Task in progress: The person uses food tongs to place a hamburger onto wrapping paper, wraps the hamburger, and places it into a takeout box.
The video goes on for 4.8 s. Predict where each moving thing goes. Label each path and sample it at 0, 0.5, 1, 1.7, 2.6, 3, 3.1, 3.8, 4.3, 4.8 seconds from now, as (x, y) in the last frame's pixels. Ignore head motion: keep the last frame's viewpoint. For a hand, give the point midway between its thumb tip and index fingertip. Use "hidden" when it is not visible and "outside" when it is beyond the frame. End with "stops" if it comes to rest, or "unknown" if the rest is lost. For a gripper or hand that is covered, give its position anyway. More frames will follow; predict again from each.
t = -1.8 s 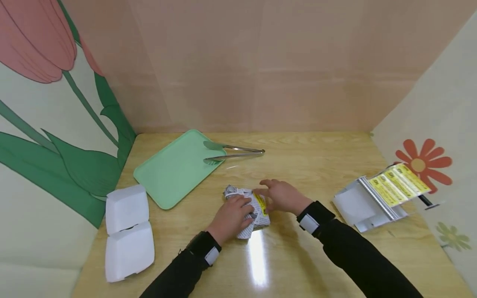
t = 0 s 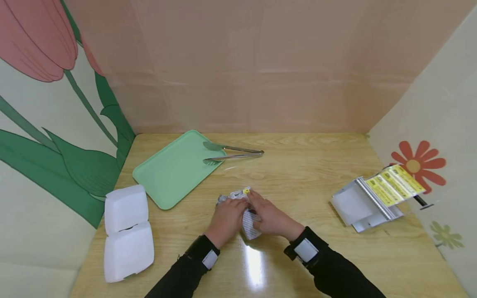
hamburger wrapped in printed paper with yellow sticker: (244, 212) (245, 205) (257, 201) hidden (277, 199) (278, 198) (278, 198) (279, 197) (276, 193) (233, 224)
white clamshell takeout box with green printed lid: (128, 232) (128, 232) (131, 228) (135, 226) (230, 220) (237, 217) (238, 216) (238, 214) (236, 212) (241, 196)
left hand: (258, 207) (239, 204) (156, 220) (154, 220) (251, 213) (255, 211) (256, 211) (246, 207) (234, 206) (236, 203)
right hand: (263, 210) (256, 210) (274, 206) unknown

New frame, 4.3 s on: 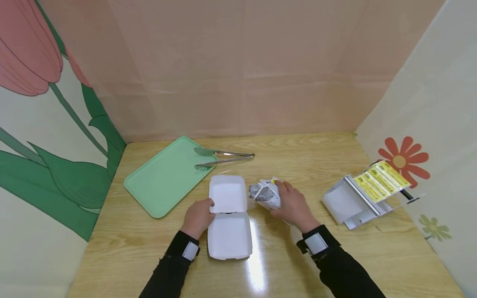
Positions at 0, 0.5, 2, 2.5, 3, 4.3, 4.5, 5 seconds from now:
hamburger wrapped in printed paper with yellow sticker: (268, 195) (225, 227) (229, 223) (238, 223) (237, 222) (238, 219) stops
white clamshell takeout box with green printed lid: (229, 216) (233, 199) (233, 194) (233, 196) (231, 195) (231, 193) stops
left hand: (226, 210) (228, 207) (231, 199) (226, 215) (232, 232) (234, 222) stops
right hand: (284, 197) (243, 224) (245, 220) (274, 213) (270, 219) (270, 218) stops

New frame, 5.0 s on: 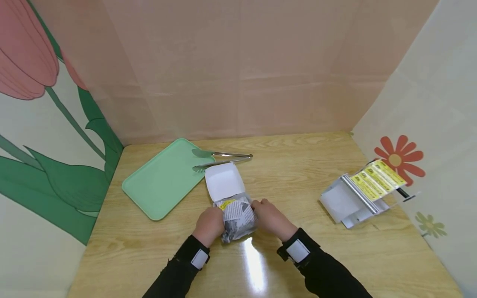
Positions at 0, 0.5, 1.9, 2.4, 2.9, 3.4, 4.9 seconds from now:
white clamshell takeout box with green printed lid: (227, 193) (229, 192) (232, 193) (233, 192) (234, 191) (237, 192) (238, 192)
right hand: (267, 215) (273, 220) (270, 220) (272, 221) (274, 221) (256, 214) (252, 220)

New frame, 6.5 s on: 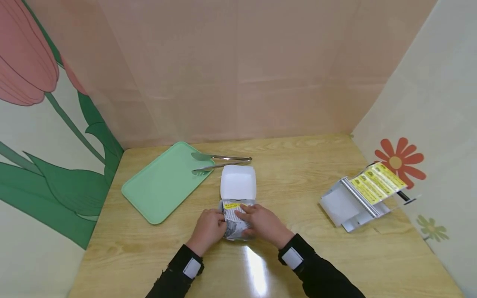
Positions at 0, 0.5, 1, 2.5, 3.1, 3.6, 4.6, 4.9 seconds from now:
white clamshell takeout box with green printed lid: (238, 197) (238, 197) (237, 196) (240, 204) (241, 206) (240, 206) (235, 208) (237, 210)
left hand: (238, 224) (237, 214) (245, 215) (248, 216) (246, 219) (246, 218) (240, 215) (238, 215)
right hand: (251, 224) (251, 223) (253, 218) (264, 191) (264, 196) (264, 199) stops

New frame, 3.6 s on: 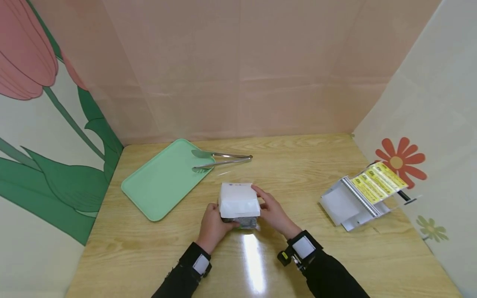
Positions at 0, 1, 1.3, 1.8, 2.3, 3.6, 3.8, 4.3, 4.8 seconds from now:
left hand: (246, 217) (240, 213) (238, 213) (236, 214) (238, 205) (253, 213) (243, 210) (240, 206) (238, 205)

